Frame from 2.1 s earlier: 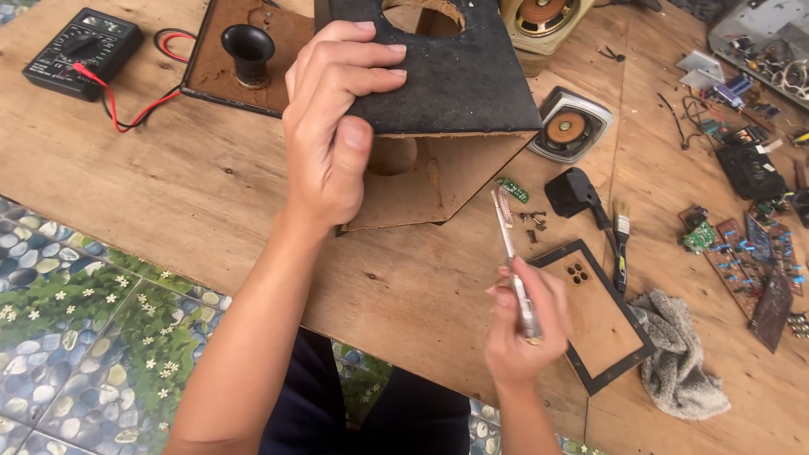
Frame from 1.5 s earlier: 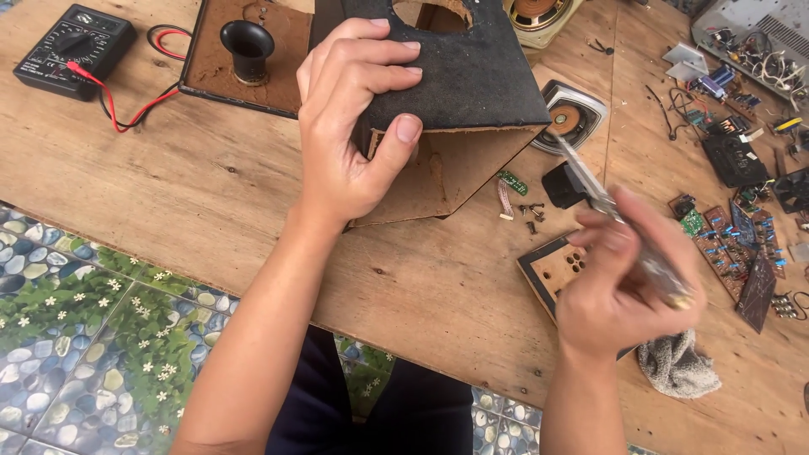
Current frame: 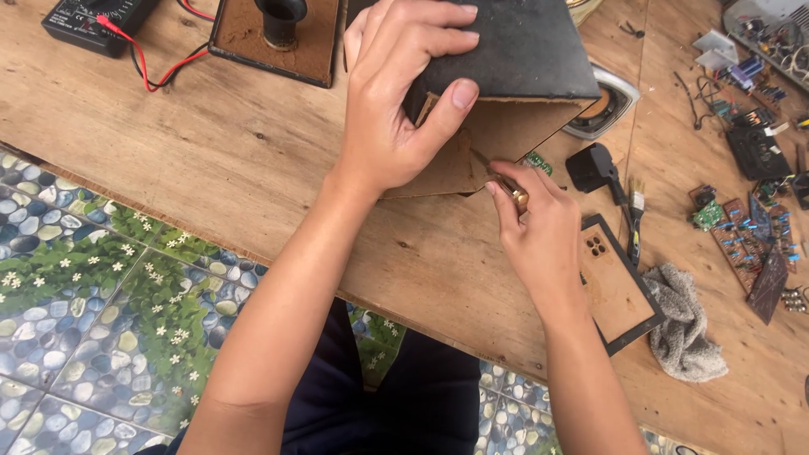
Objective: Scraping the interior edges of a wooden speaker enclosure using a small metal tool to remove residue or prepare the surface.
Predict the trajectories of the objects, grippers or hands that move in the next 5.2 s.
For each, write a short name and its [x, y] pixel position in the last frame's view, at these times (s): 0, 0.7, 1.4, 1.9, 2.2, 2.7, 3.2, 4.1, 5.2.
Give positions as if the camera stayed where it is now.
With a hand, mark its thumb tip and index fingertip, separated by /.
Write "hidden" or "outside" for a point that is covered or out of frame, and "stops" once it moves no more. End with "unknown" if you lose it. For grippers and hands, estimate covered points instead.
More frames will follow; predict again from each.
black wooden speaker enclosure: [487, 63] [486, 65] [472, 55] [470, 51] [464, 46] stops
clear tester screwdriver with brass cap: [499, 178] [499, 171] [500, 177] [497, 172] [496, 165] [500, 167] [512, 159] [499, 149] [504, 146]
left hand: [469, 78]/[471, 53] [469, 83]/[472, 55] [467, 78]/[471, 51] [470, 81]/[473, 48] [468, 79]/[472, 47] [484, 86]/[471, 48] [484, 87]/[471, 49] [470, 81]/[473, 49] [470, 81]/[473, 51]
right hand: [491, 183]/[492, 170] [489, 176]/[489, 162] [491, 179]/[484, 166] [485, 183]/[494, 162] [489, 182]/[499, 161] [493, 180]/[500, 158] [496, 165]/[501, 146] [486, 153]/[490, 137] [492, 153]/[498, 145]

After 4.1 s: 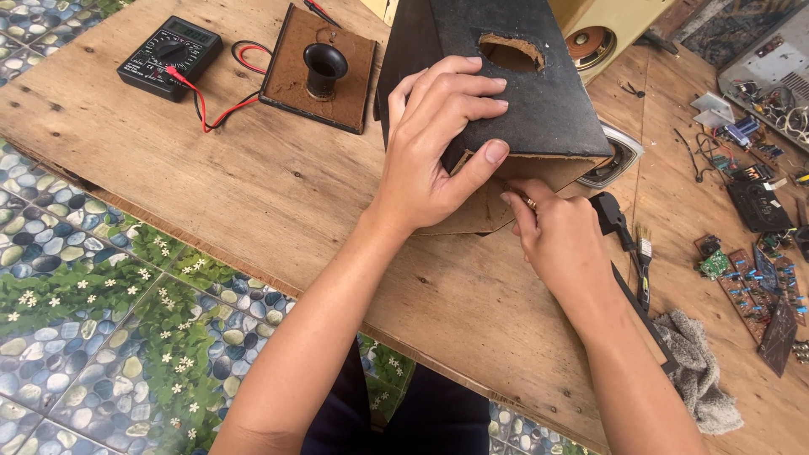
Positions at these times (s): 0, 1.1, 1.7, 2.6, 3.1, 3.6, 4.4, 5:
clear tester screwdriver with brass cap: [517, 195] [522, 192] [527, 197] [529, 198] [526, 196] [521, 199] [527, 208] [526, 205]
right hand: [505, 198]/[508, 184] [511, 198]/[516, 191] [516, 202]/[520, 190] [520, 201]/[518, 194] [519, 198]/[524, 192] [511, 203]/[517, 197] [520, 204]/[522, 209] [516, 204]/[519, 201]

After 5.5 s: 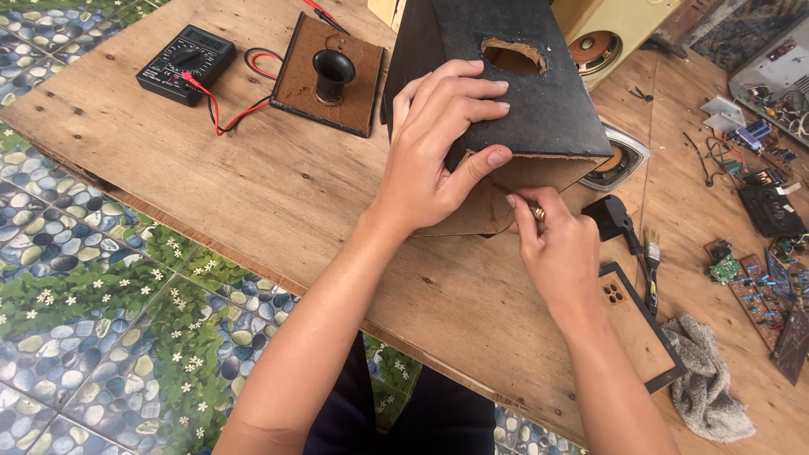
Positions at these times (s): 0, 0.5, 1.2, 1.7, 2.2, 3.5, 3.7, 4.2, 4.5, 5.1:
right hand: [511, 202]/[517, 198] [510, 196]/[514, 197] [513, 193]/[512, 192] [523, 194]/[524, 193] [515, 199]/[518, 196] [508, 209]/[518, 214] [511, 204]/[517, 207] [512, 196]/[515, 191] [520, 196]/[523, 189] [515, 198]/[518, 197]

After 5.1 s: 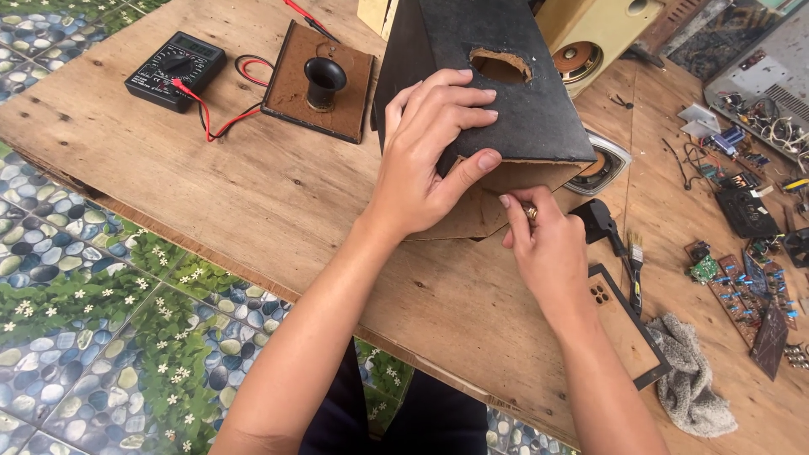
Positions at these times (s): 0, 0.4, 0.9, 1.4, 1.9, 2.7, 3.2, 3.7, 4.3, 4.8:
black wooden speaker enclosure: [485, 119] [488, 119] [489, 117] [484, 118] [487, 117] [487, 115] [481, 96] [463, 70] [465, 79] [468, 81]
clear tester screwdriver with brass cap: [517, 205] [514, 213] [515, 218] [510, 215] [516, 215] [518, 214] [520, 222] [524, 239] [520, 228] [521, 228]
right hand: [505, 202]/[508, 201] [509, 210]/[510, 216] [510, 216]/[511, 217] [507, 214]/[510, 218] [511, 210]/[513, 216] [512, 209]/[514, 217] [514, 219]/[515, 215] [515, 229]/[520, 222] [511, 222]/[513, 217] [515, 220]/[515, 219]

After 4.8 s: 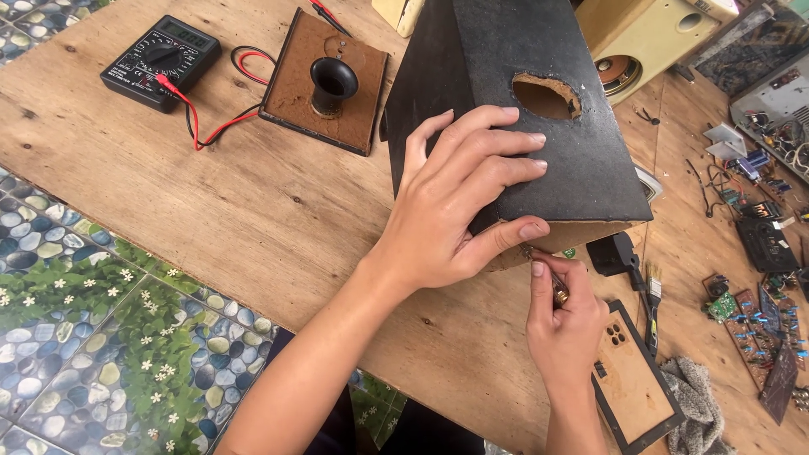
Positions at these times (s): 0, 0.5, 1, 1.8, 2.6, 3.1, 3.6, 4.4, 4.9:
black wooden speaker enclosure: [516, 131] [517, 134] [513, 135] [514, 136] [523, 146] [526, 151] [510, 152] stops

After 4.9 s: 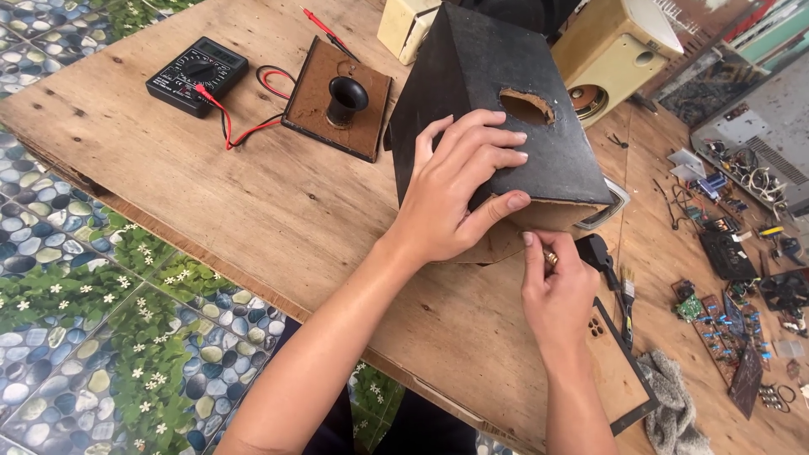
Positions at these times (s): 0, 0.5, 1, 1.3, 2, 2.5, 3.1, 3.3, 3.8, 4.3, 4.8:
clear tester screwdriver with brass cap: [537, 248] [530, 249] [526, 246] [535, 242] [532, 244] [530, 242] [543, 240] [537, 237] [532, 236] [546, 233] [528, 230]
right hand: [530, 237]/[530, 246] [521, 238]/[524, 246] [517, 237]/[518, 242] [521, 234]/[523, 235] [521, 237]/[519, 240] [517, 234]/[515, 232] [530, 228]/[527, 226] [522, 228]/[521, 227] [516, 225]/[516, 218] [532, 215]/[528, 222] [513, 220]/[514, 226]

